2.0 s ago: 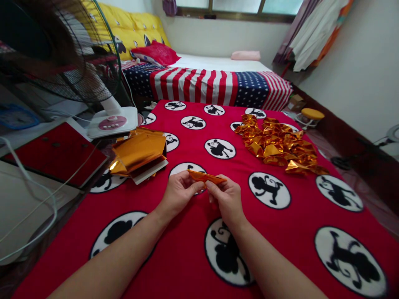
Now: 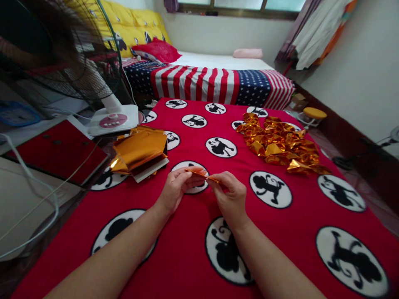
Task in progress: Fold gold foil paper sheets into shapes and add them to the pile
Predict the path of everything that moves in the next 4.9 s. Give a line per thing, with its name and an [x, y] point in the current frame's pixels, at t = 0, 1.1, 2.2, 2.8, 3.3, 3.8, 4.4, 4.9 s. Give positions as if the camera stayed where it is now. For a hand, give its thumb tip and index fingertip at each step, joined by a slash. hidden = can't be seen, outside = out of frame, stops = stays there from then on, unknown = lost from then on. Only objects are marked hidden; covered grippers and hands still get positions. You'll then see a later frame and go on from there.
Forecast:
left hand: [195, 173]/[202, 171] [192, 176]/[199, 171] [200, 183]/[210, 179] [198, 182]/[205, 176] [198, 182]/[202, 176] [194, 179]/[198, 174] [192, 177]/[191, 181] [192, 179]/[191, 182]
right hand: [210, 179]/[208, 180] [207, 184]/[204, 181] [211, 185]/[209, 181] [214, 185]/[210, 181] [213, 183]/[211, 181] [218, 183]/[213, 180] [217, 179]/[215, 182] [216, 181]/[216, 185]

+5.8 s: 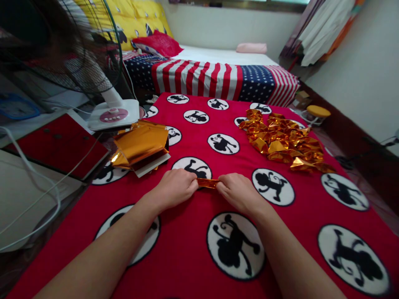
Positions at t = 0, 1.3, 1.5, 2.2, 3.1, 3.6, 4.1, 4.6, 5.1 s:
left hand: [194, 180]/[191, 189] [196, 182]/[190, 192] [197, 182]/[191, 191] [198, 183]/[192, 192] [200, 187]/[193, 198] [197, 183]/[193, 193] [202, 187]/[196, 197] [199, 185]/[193, 196] [200, 178]/[194, 191]

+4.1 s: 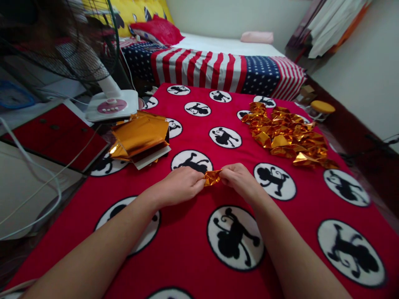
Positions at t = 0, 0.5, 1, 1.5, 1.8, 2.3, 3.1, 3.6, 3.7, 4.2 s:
left hand: [203, 180]/[197, 190] [200, 179]/[194, 189] [201, 171]/[195, 184] stops

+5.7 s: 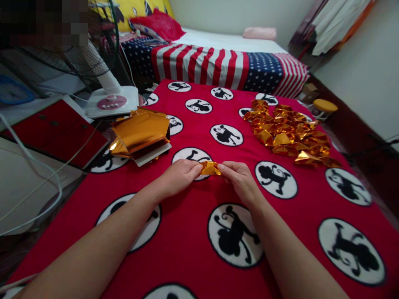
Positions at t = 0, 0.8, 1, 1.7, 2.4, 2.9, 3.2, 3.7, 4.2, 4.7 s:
folded gold foil paper: [210, 169] [211, 168] [210, 168] [209, 168] [210, 168] [207, 170] [208, 170] [210, 167] [211, 163] [212, 156]
left hand: [204, 166]/[196, 178] [203, 167]/[197, 180] [204, 166]/[195, 178] [204, 164]/[195, 177] [204, 160]/[194, 176] [204, 163]/[196, 179] [202, 162]/[197, 178] [204, 161]/[198, 174] [203, 162]/[201, 158] [209, 162]/[205, 157]
right hand: [217, 165]/[226, 180] [220, 164]/[225, 178] [219, 164]/[225, 180] [218, 166]/[223, 181] [219, 170]/[226, 181] [217, 174]/[225, 184] [219, 172]/[226, 184] [221, 168]/[227, 181] [223, 166]/[227, 178] [212, 170]/[220, 184]

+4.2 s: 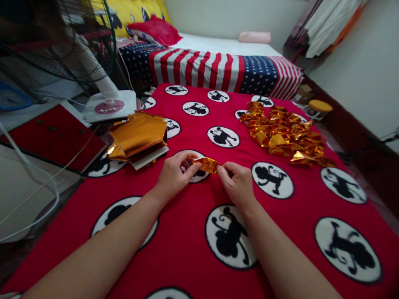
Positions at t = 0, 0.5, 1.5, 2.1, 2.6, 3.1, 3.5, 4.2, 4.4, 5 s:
left hand: [200, 164]/[198, 160] [206, 164]/[202, 159] [197, 160]/[194, 167] [199, 162]/[193, 172] stops
right hand: [220, 167]/[224, 180] [209, 171]/[217, 185] [215, 167]/[217, 170] [216, 171]/[215, 178] [217, 172]/[218, 179] [219, 170]/[220, 178] [217, 171]/[220, 179] [217, 169]/[218, 177] stops

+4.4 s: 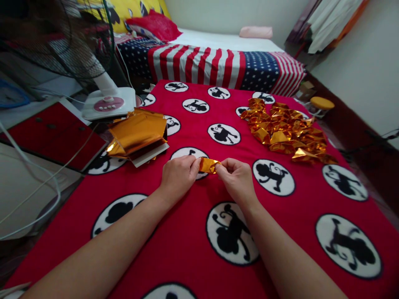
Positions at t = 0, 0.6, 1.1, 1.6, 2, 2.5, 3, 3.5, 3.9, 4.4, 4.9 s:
left hand: [199, 160]/[194, 169] [199, 159]/[194, 169] [198, 159]/[195, 170] [197, 159]/[194, 170] [199, 158]/[196, 172] [203, 167]/[196, 178] [200, 161]/[194, 175] [197, 156]/[197, 169] [199, 162]/[197, 170] [200, 163]/[194, 173] [199, 160]/[194, 172]

